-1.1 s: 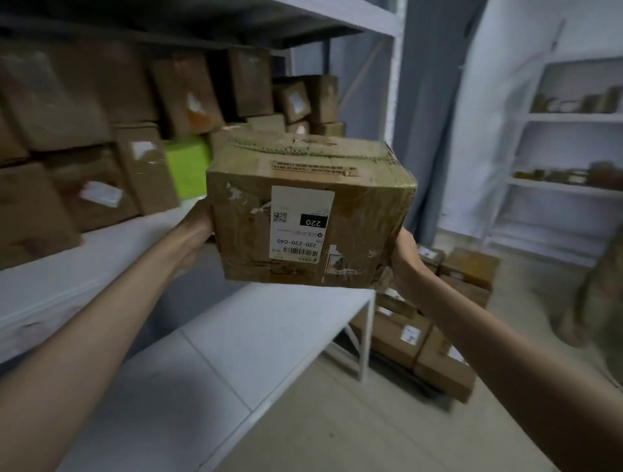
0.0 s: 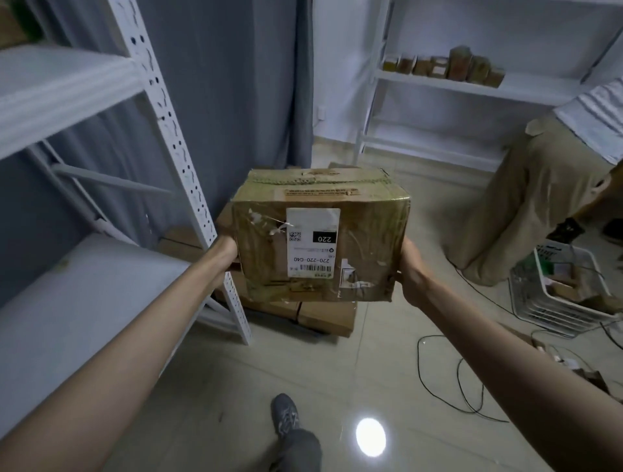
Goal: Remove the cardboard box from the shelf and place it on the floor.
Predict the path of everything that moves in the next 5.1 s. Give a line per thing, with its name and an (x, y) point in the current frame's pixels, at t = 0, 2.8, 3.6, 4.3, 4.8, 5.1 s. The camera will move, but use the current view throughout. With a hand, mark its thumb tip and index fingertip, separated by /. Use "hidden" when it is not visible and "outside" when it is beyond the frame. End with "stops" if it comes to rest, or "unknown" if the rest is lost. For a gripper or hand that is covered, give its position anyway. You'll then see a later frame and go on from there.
glossy taped cardboard box with 220 label: (319, 236) (247, 255) stops
left hand: (243, 228)/(257, 241) (226, 249)/(223, 256) (265, 234)/(263, 229) (256, 181)/(259, 168) (176, 179)/(159, 153) outside
right hand: (394, 229)/(372, 242) (265, 263)/(270, 267) (300, 235)/(298, 232) (295, 161)/(283, 153) (219, 140)/(190, 127) (62, 192)/outside

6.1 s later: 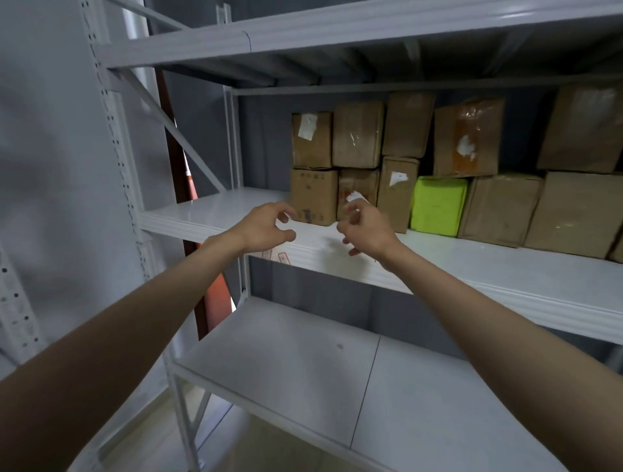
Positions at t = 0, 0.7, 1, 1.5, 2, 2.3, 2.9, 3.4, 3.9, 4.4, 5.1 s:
small brown cardboard box with two white labels: (311, 139) (311, 139) (310, 140) (290, 127) (273, 139) (265, 144) (405, 183) outside hidden hidden hidden
left hand: (294, 235)/(296, 216) (299, 159)/(281, 141) (309, 154)/(300, 145) (292, 150)/(283, 134) (272, 166)/(266, 143) (258, 185)/(261, 158) (373, 208)/(372, 194) outside unknown
right hand: (342, 223)/(343, 209) (315, 158)/(328, 143) (314, 158)/(328, 143) (293, 152)/(310, 133) (268, 157)/(298, 139) (255, 158)/(307, 144) (392, 224)/(485, 199) unknown

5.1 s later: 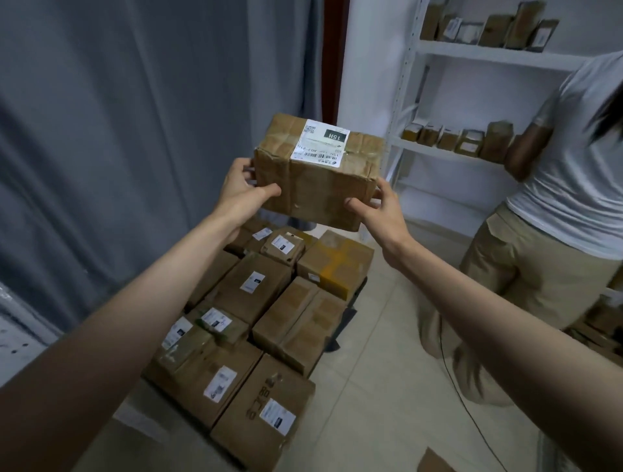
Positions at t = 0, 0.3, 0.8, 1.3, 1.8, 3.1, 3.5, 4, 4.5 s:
small brown cardboard box with two white labels: (317, 170) (326, 157) (321, 138) (297, 131) (260, 132) (258, 220) (258, 225) stops
left hand: (279, 186)/(260, 163) (292, 172)/(276, 153) (299, 152)/(286, 142) (283, 139)/(268, 134) (250, 141)/(237, 135) (261, 232)/(252, 231) (265, 240)/(256, 240) (267, 217)/(257, 218) (249, 203)/(230, 202)
right hand: (348, 195)/(368, 172) (358, 175)/(370, 156) (348, 147)/(354, 134) (323, 136)/(324, 127) (282, 133)/(282, 128) (271, 216)/(270, 215) (279, 223)/(274, 221) (280, 203)/(276, 202) (260, 186)/(247, 184)

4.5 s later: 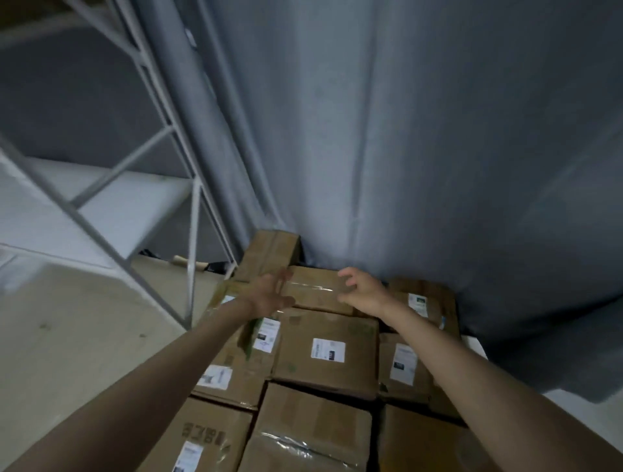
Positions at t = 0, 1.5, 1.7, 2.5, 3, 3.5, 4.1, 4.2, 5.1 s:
left hand: (292, 303)/(288, 275) outside outside outside outside outside outside outside outside
right hand: (338, 300)/(339, 277) outside outside outside outside outside outside outside outside

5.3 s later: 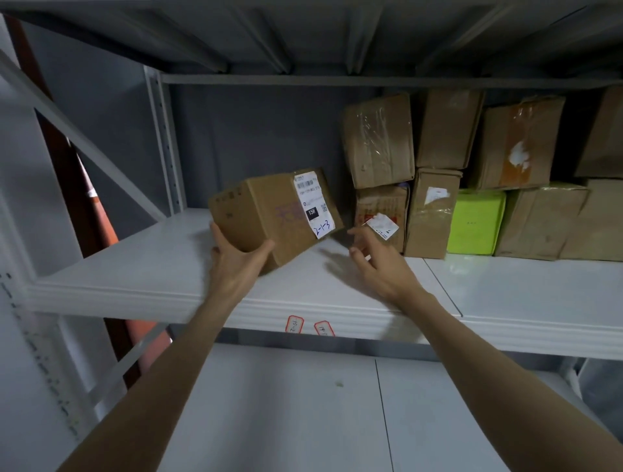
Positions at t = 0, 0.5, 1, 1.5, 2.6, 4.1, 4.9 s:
cardboard box with purple print: (277, 217) (280, 246) (517, 384) outside outside outside outside
left hand: (274, 239)/(211, 218) (242, 286)/(194, 250) outside/(416, 408) outside outside outside outside
right hand: (351, 248)/(348, 233) (347, 280)/(365, 234) outside unknown

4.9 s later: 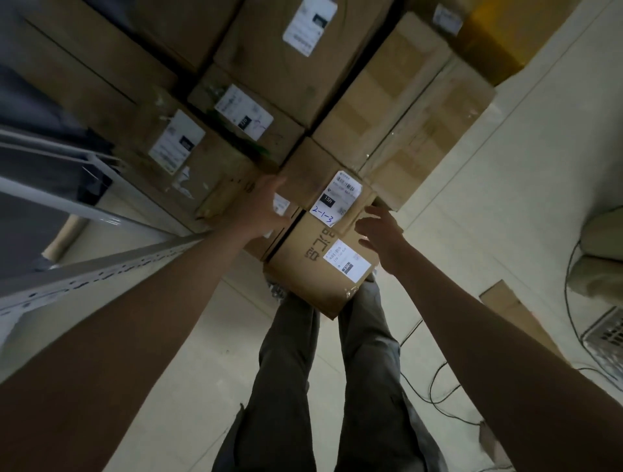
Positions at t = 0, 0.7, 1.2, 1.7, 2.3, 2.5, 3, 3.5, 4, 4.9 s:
left hand: (291, 222)/(283, 175) (50, 467)/outside unknown
right hand: (356, 229)/(363, 212) (189, 382)/(131, 291) unknown

